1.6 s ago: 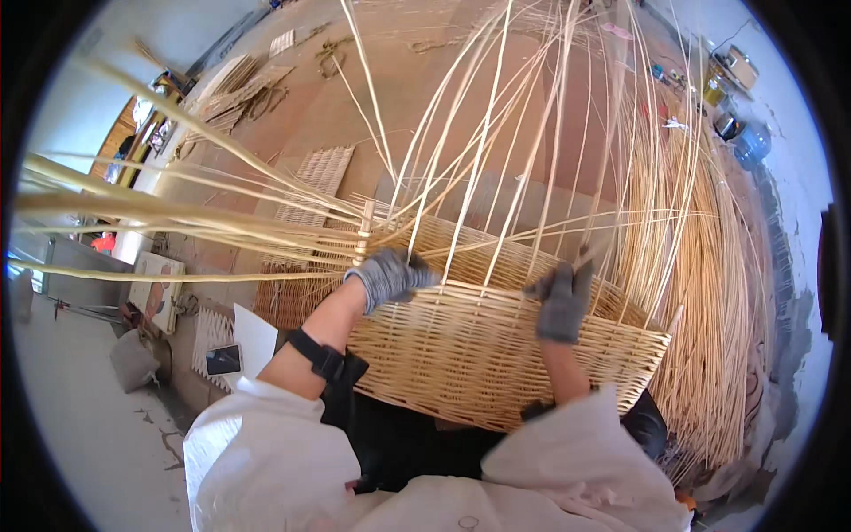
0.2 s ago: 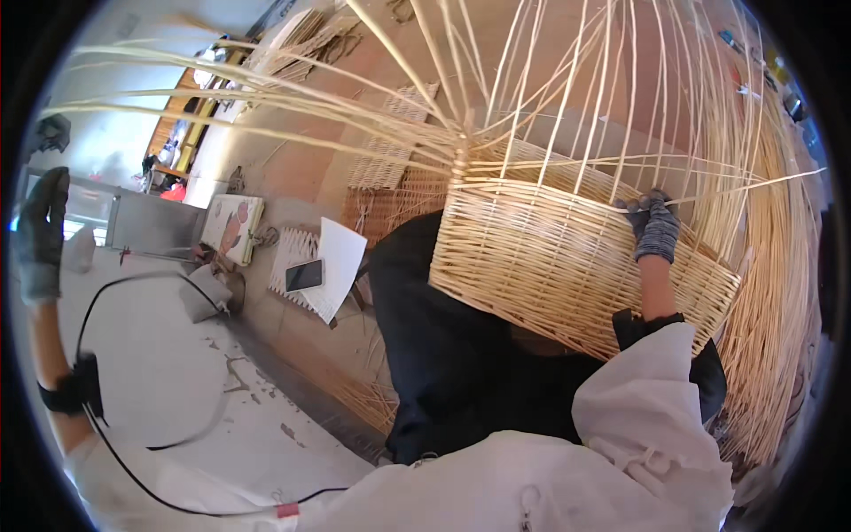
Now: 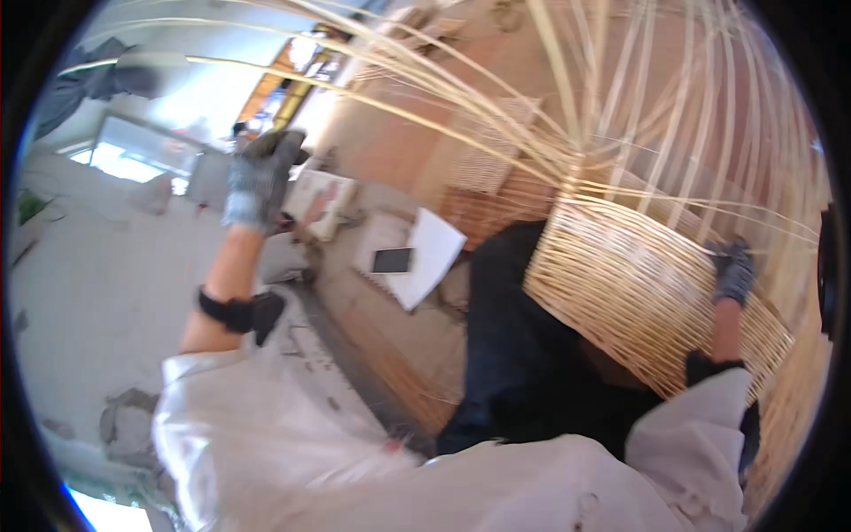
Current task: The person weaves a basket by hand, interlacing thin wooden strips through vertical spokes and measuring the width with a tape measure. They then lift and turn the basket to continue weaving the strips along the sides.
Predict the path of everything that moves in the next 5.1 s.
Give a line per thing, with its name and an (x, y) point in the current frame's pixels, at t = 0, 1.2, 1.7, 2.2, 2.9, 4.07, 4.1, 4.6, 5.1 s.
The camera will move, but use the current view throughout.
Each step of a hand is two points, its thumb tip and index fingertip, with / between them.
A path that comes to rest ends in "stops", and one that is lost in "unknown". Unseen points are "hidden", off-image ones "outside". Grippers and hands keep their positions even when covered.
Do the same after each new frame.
woven wicker basket: (645, 286) (641, 289) (641, 289) (641, 289) (671, 293) (671, 307) (680, 311) stops
thin willow strip: hidden hidden (743, 277) (743, 277) (805, 295) hidden hidden (810, 350) hidden
left hand: (295, 138)/(298, 138) (415, 152)/(404, 137) unknown
right hand: (732, 235)/(731, 235) (483, 383)/(477, 377) (449, 414)/(436, 402) (453, 406)/(435, 376) (717, 262)/(723, 256) (773, 263)/(776, 260) (778, 262)/(779, 262) (774, 305)/(775, 305) (792, 305)/(802, 299)

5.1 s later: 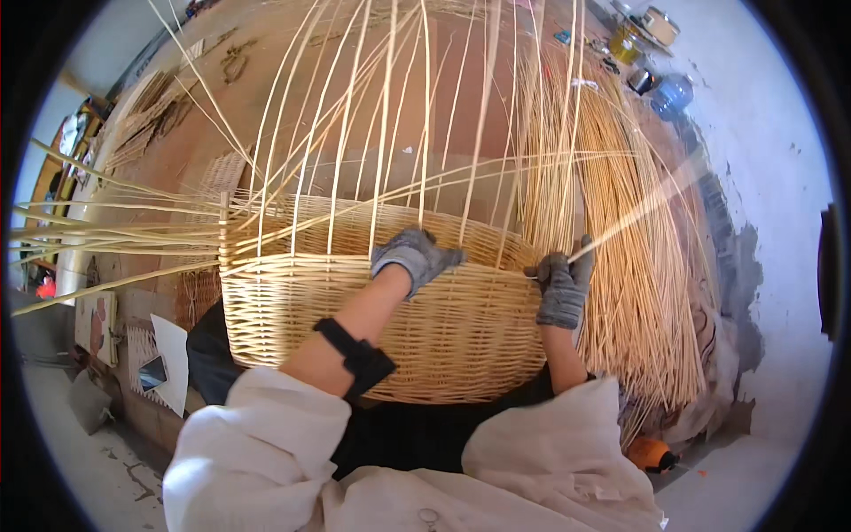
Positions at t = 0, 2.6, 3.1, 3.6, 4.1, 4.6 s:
woven wicker basket: (406, 323) (370, 298) (363, 303) (377, 317) (397, 320) (406, 321)
thin willow strip: (625, 221) (660, 287) stops
thin willow strip: hidden (340, 217) (486, 199) (423, 175) (501, 212) (580, 180)
left hand: (455, 251)/(428, 244) (311, 249)/(299, 238) (267, 233)/(253, 228) (361, 251)/(345, 250) (384, 231)/(350, 216) (425, 247)/(393, 238)
right hand: (559, 249)/(576, 235) (347, 181)/(354, 170) (420, 211)/(417, 218) (413, 186)/(420, 167) (481, 228)/(487, 213) (511, 208)/(529, 195)

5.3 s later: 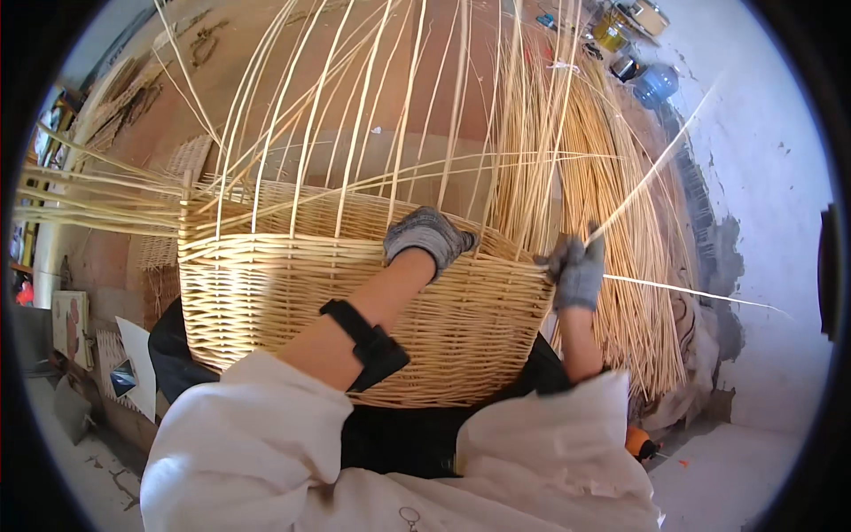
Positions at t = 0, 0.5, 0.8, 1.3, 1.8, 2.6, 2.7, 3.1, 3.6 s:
woven wicker basket: (352, 293) (365, 303) (337, 295) (300, 305) (307, 300) (322, 316) (322, 309) (325, 306) (354, 309)
thin willow strip: (641, 184) (608, 140) (680, 221) hidden hidden hidden hidden hidden hidden
thin willow strip: hidden hidden hidden (314, 127) (300, 90) (480, 242) (456, 203) (446, 117) (419, 117)
left hand: (470, 242)/(438, 236) (533, 305)/(524, 252) (508, 299)/(514, 251) (238, 252)/(227, 235) (235, 253)/(230, 239) (269, 241)/(267, 233) (269, 241)/(267, 231) (276, 214)/(260, 227) (347, 229)/(325, 226)
right hand: (568, 220)/(578, 206) (587, 191)/(582, 187) (603, 223)/(608, 215) (259, 225)/(263, 215) (255, 129)/(267, 122) (357, 267)/(353, 246) (346, 224)/(350, 204) (372, 185)/(391, 157) (388, 178)/(392, 175)

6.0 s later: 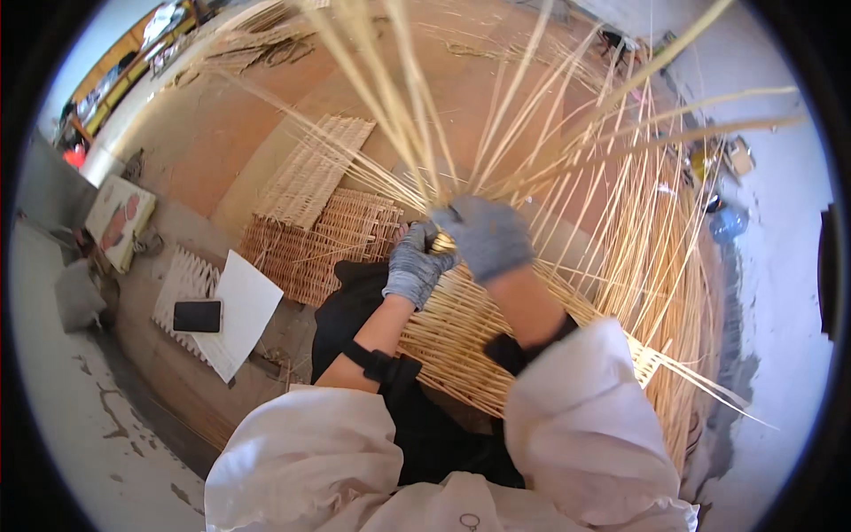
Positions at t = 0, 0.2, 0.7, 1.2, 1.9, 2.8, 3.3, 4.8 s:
woven wicker basket: (472, 330) (483, 325) (500, 330) (502, 325) (518, 344) (531, 349) (538, 339) (545, 342)
thin willow strip: hidden hidden (622, 287) (591, 239) (596, 161) (667, 227) (649, 281) hidden
left hand: (453, 255)/(439, 239) (466, 254)/(445, 228) (469, 243)/(440, 223) (453, 232)/(429, 226) (535, 266)/(504, 261) (580, 292)/(550, 274) (610, 356)/(616, 312) (627, 324)/(617, 327)
right hand: (436, 217)/(461, 216) (418, 194)/(443, 195) (557, 254)/(553, 254) (581, 263)/(575, 261) (588, 217)/(601, 197) (654, 251)/(665, 237) (635, 306)/(641, 295) (642, 345)/(645, 341)

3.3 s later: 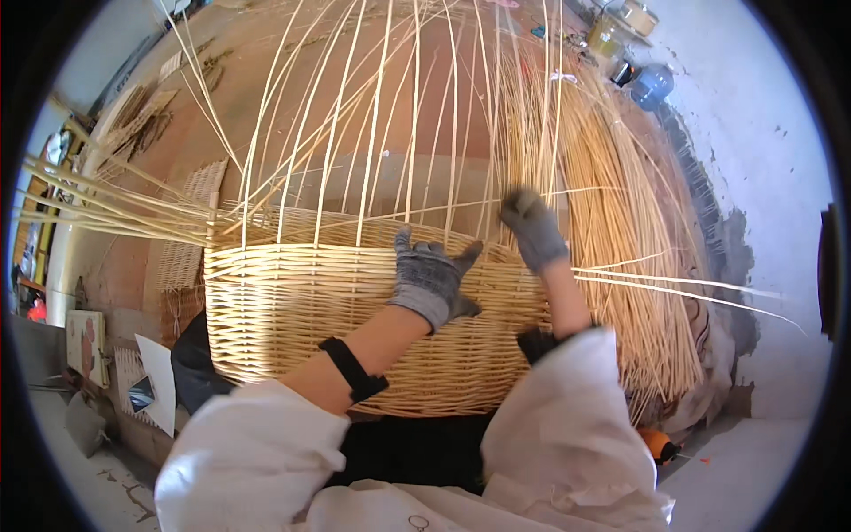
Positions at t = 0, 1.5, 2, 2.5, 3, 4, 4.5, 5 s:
woven wicker basket: (366, 313) (386, 310) (433, 332) (353, 311) (309, 314) (343, 321) (350, 313) (359, 322)
thin willow strip: hidden hidden hidden hidden hidden (483, 228) (467, 150) (495, 165)
left hand: (480, 297)/(471, 238) (506, 245)/(498, 253) (557, 218)/(547, 204) (219, 270)/(221, 260) (249, 257)/(250, 246) (315, 280)/(302, 231) (322, 254)/(301, 253) (367, 294)/(356, 236)
right hand: (508, 218)/(515, 201) (547, 261)/(552, 253) (540, 259)/(547, 256) (566, 196)/(563, 182) (292, 197)/(293, 195) (358, 280)/(347, 272) (405, 196)/(398, 194) (411, 204)/(408, 201)

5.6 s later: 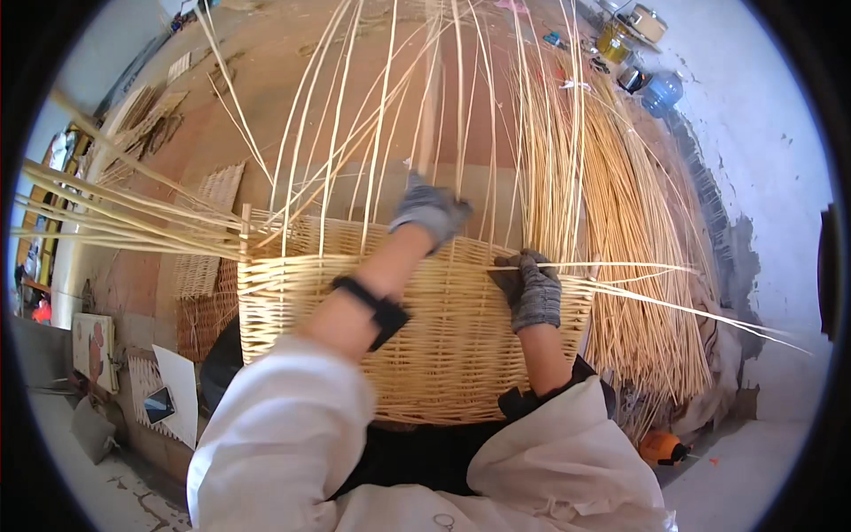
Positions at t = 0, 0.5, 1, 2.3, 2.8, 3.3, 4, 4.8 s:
woven wicker basket: (425, 332) (416, 323) (432, 324) (371, 317) (375, 317) (399, 335) (400, 334) (423, 332)
thin willow strip: (598, 263) (576, 145) (693, 302) hidden hidden hidden hidden hidden
thin willow strip: hidden hidden hidden (445, 225) (486, 252) (379, 93) (548, 165) (643, 225)
left hand: (475, 220)/(460, 197) (496, 304)/(476, 254) (563, 299)/(547, 265) (312, 240)/(297, 236) (282, 247)/(266, 254) (379, 247)/(354, 247) (370, 245)/(349, 247) (460, 284)/(440, 255)
right hand: (529, 254)/(531, 247) (543, 206)/(547, 186) (621, 264)/(626, 251) (380, 214)/(376, 211) (441, 232)/(437, 230) (420, 171)/(423, 142) (481, 193)/(488, 175) (567, 229)/(565, 229)

